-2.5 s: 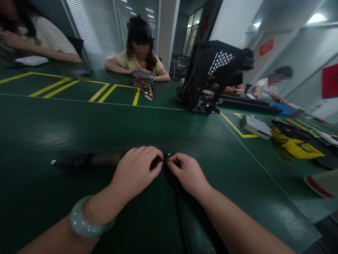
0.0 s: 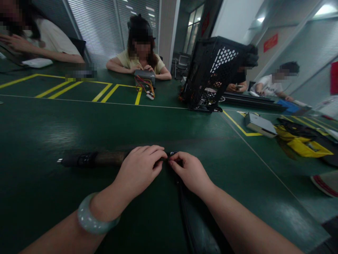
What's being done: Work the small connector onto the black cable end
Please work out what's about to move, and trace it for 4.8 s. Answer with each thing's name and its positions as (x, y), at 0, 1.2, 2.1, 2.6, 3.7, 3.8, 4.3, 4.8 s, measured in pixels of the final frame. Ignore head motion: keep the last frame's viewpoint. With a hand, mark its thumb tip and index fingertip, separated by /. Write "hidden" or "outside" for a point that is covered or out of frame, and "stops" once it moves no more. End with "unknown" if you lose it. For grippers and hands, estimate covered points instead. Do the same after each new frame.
left hand: (160, 162)/(166, 159) (159, 160)/(165, 156) (159, 160)/(163, 158) (161, 162)/(163, 162) (161, 164)/(161, 165) (161, 164)/(161, 165) (162, 162)/(163, 161) (161, 161)/(165, 158)

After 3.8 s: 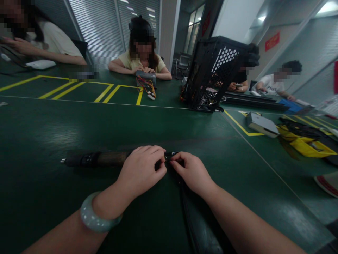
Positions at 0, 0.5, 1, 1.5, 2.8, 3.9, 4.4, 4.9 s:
left hand: (162, 164)/(162, 165) (164, 162)/(165, 161) (162, 161)/(166, 158) (163, 160)/(165, 157) (166, 159)/(167, 157) (165, 160)/(168, 155) (164, 160)/(167, 154) (165, 160)/(169, 157)

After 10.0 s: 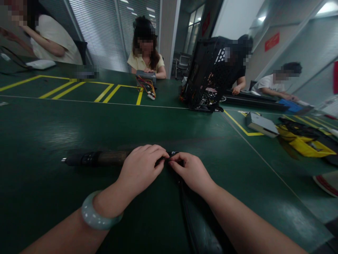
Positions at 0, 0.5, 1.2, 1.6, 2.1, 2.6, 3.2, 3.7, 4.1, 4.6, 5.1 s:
left hand: (162, 160)/(168, 157) (162, 160)/(166, 156) (164, 162)/(166, 160) (164, 161)/(166, 160) (164, 161)/(165, 157) (163, 161)/(166, 158) (163, 161)/(166, 159) (163, 161)/(166, 158) (163, 161)/(167, 155) (150, 145)/(152, 136) outside

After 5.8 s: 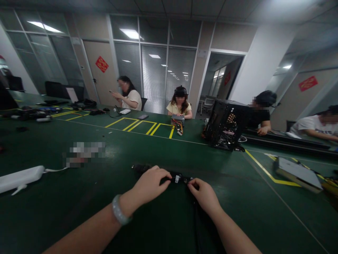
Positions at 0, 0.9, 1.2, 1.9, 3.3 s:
black corded electric screwdriver: (160, 175) (157, 172) (155, 172) (286, 205) (314, 209)
left hand: (169, 181)/(172, 178) (176, 175)/(177, 166) (174, 173)/(174, 164) (172, 172)/(173, 164) (184, 229)/(196, 227)
right hand: (190, 185)/(189, 186) (178, 181)/(179, 177) (176, 184)/(178, 172) (321, 237)/(325, 233) (312, 227)/(334, 229)

